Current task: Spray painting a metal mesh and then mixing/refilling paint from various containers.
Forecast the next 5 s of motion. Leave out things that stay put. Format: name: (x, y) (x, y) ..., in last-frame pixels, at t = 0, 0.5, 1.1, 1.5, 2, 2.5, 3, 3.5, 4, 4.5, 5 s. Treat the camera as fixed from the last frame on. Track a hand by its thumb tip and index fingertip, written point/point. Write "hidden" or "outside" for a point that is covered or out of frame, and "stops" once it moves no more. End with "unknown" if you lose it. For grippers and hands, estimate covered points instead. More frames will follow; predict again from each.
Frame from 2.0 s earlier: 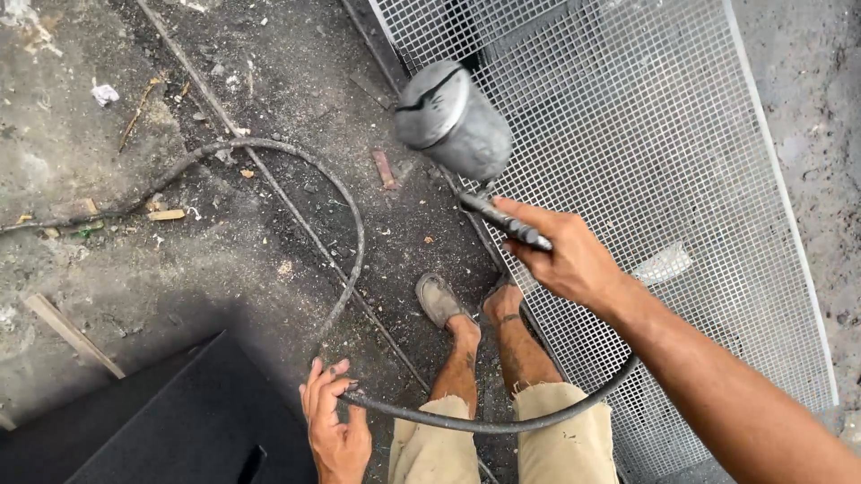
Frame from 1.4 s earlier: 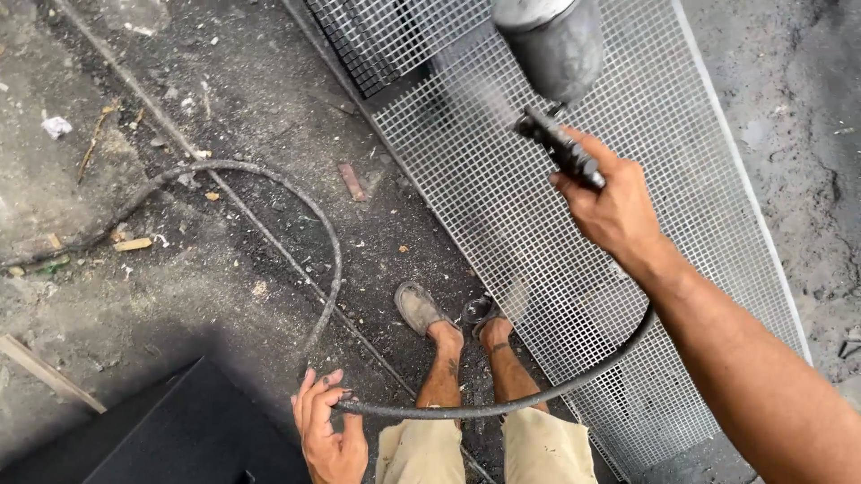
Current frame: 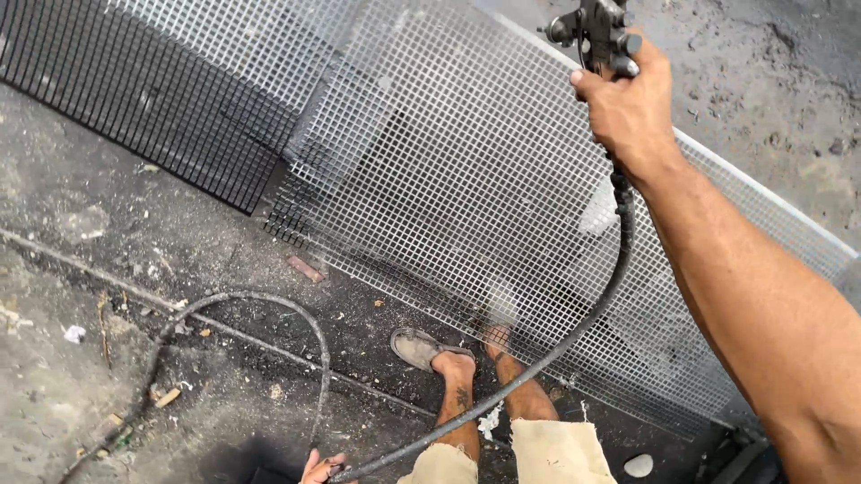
paint spray gun with metal cup: (601, 27) (759, 148) outside outside outside (760, 188) (544, 25) (639, 99) outside outside (654, 161)
black air hose: (339, 476) (435, 437) (491, 427) (523, 427) (499, 437) (484, 449) (436, 408) (472, 426) (518, 449) (498, 443) (513, 438)
left hand: (320, 455)/(339, 448) (427, 364)/(427, 374) (471, 374)/(460, 372) (484, 380)/(466, 375) (467, 374)/(452, 374) (470, 370)/(458, 366) (458, 354)/(462, 361) (462, 355)/(458, 359) (475, 366)/(461, 369) (435, 352)/(442, 347) (460, 371)/(451, 369)
right hand: (577, 72)/(589, 58) (720, 191)/(737, 187) outside outside outside (717, 216)/(736, 210) (512, 83)/(529, 59) (596, 148)/(614, 133) (826, 301)/(843, 311) outside (625, 206)/(652, 219)

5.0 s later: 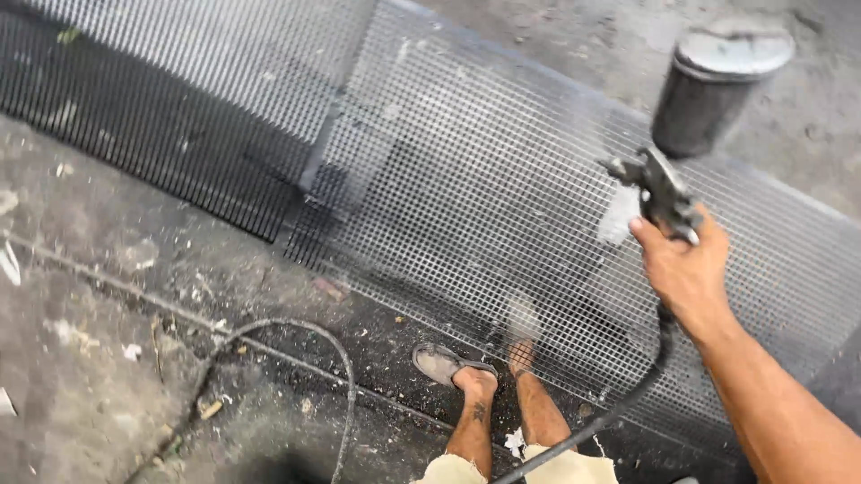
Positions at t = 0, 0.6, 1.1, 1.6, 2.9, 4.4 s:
paint spray gun with metal cup: (663, 175) (483, 35) (373, 202) (330, 332) (559, 17) (362, 378)
black air hose: (545, 457) outside outside outside outside outside
left hand: (488, 387)/(479, 385) (476, 375)/(460, 374) outside outside outside outside
right hand: (637, 221)/(666, 234) (484, 69)/(493, 59) (395, 240)/(382, 207) (382, 354)/(346, 337) (563, 64)/(573, 51) (403, 397)/(367, 382)

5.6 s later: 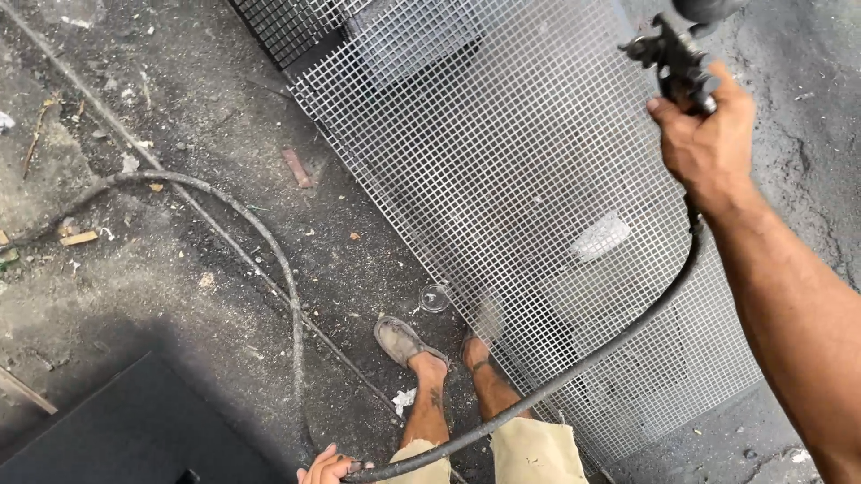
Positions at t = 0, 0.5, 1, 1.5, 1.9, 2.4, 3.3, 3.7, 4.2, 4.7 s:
paint spray gun with metal cup: (678, 51) (714, 61) (533, 157) (404, 241) (413, 232) (592, 143) (686, 115) (552, 199) (412, 288) (467, 240)
black air hose: (361, 475) (357, 471) outside outside outside outside outside outside outside outside
left hand: (346, 460)/(357, 470) (375, 465)/(356, 462) (326, 482)/outside outside outside (339, 481)/outside (369, 470)/(357, 481) outside outside outside
right hand: (652, 98)/(676, 98) (685, 104)/(706, 95) (535, 208)/(538, 172) (437, 291)/(418, 254) (448, 277)/(423, 239) (584, 191)/(593, 167) (668, 158)/(685, 142) (548, 247)/(559, 207) (441, 333)/(425, 296) (487, 286)/(475, 249)

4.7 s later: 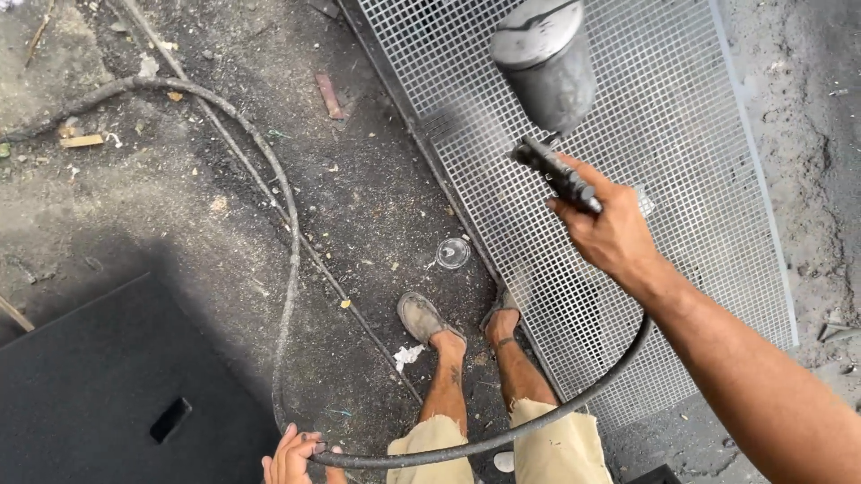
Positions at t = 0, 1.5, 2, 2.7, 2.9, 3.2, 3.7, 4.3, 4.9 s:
paint spray gun with metal cup: (543, 148) (702, 123) (549, 200) (591, 173) (674, 142) (789, 100) (847, 95) (642, 197) (490, 278)
black air hose: (331, 458) (362, 444) (321, 481) (349, 465) (375, 453) (409, 442) (431, 455) outside outside
left hand: (332, 447)/(322, 452) (363, 432)/(351, 437) (315, 472)/(309, 475) (348, 452)/(343, 460) (378, 445)/(370, 450) (420, 428)/(406, 436) (436, 440)/(426, 450) outside outside
right hand: (556, 199)/(550, 159) (686, 173)/(704, 138) (566, 256)/(562, 210) (603, 229)/(602, 186) (668, 197)/(679, 159) (763, 143)/(784, 124) (813, 135)/(837, 121) (637, 246)/(648, 208) (525, 323)/(503, 287)

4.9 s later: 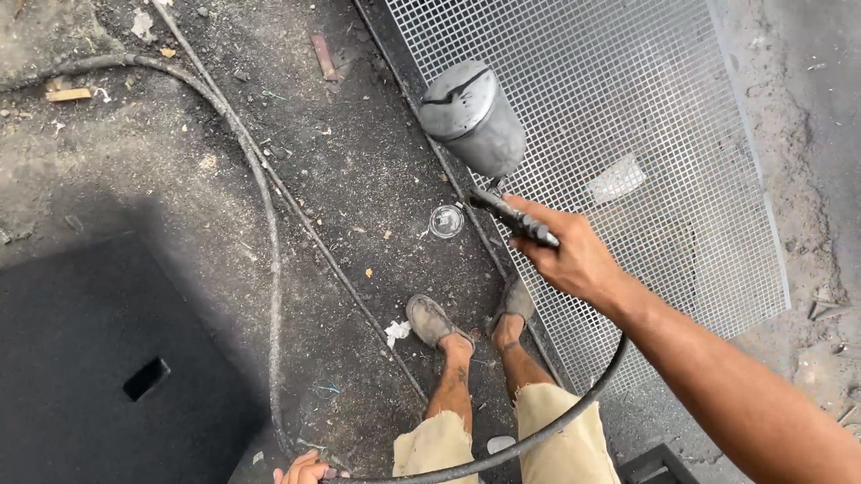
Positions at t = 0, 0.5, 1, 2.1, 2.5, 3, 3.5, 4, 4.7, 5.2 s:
paint spray gun with metal cup: (490, 191) (673, 86) (847, 28) (575, 177) (517, 215) (705, 132) outside (771, 124) (541, 228) (584, 212)
black air hose: (344, 480) (390, 457) (436, 434) outside outside (409, 454) (437, 424) (404, 439) outside outside
left hand: (338, 462)/(335, 478) (386, 440)/(383, 457) (416, 417)/(419, 435) (380, 474)/(373, 483) (381, 475)/(375, 481) (411, 440)/(406, 449) (444, 418)/(431, 420) (412, 425)/(405, 434) (379, 476)/(367, 481) outside
right hand: (525, 238)/(503, 199) (662, 133)/(670, 114) (814, 73)/(836, 65) (592, 231)/(586, 189) (550, 268)/(532, 226) (692, 177)/(704, 158) (826, 118)/(848, 113) (743, 168)/(763, 166) (563, 282)/(549, 240) (595, 264)/(588, 223)

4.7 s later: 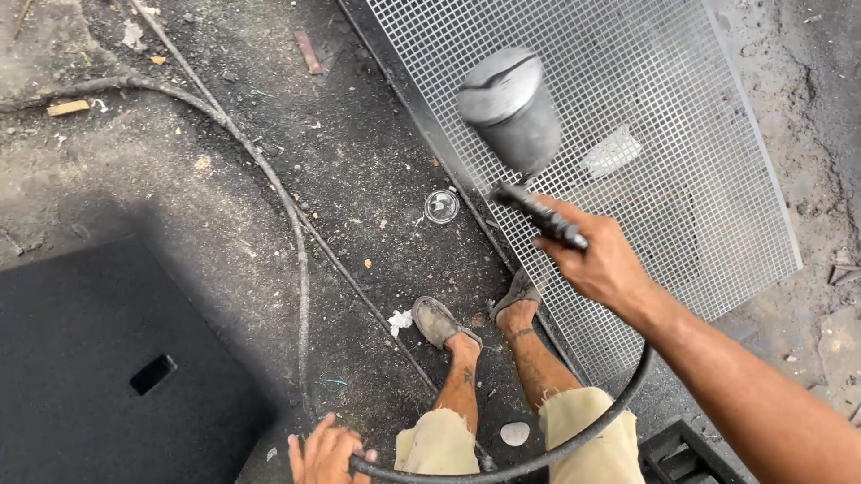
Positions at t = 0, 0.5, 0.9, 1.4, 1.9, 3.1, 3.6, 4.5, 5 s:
paint spray gun with metal cup: (518, 188) (561, 170) (708, 96) (856, 59) (717, 128) (661, 150) (846, 85) (653, 192) (541, 257)
black air hose: (369, 469) (468, 467) (503, 430) (547, 390) (504, 424) (476, 437) (520, 396) (464, 449) (457, 467)
left hand: (378, 454)/(366, 460) (494, 466)/(454, 473) (526, 434)/(491, 437) (576, 395)/(540, 392) (525, 428)/(493, 428) (491, 449)/(469, 435) (542, 416)/(517, 397) (475, 464)/(456, 449) (466, 483)/(446, 465)
right hand: (545, 241)/(527, 200) (576, 222)/(567, 182) (690, 139)/(704, 133) (814, 82)/(848, 79) (704, 173)/(713, 146) (658, 198)/(662, 165) (810, 122)/(833, 120) (660, 245)/(661, 203) (574, 305)/(555, 266)

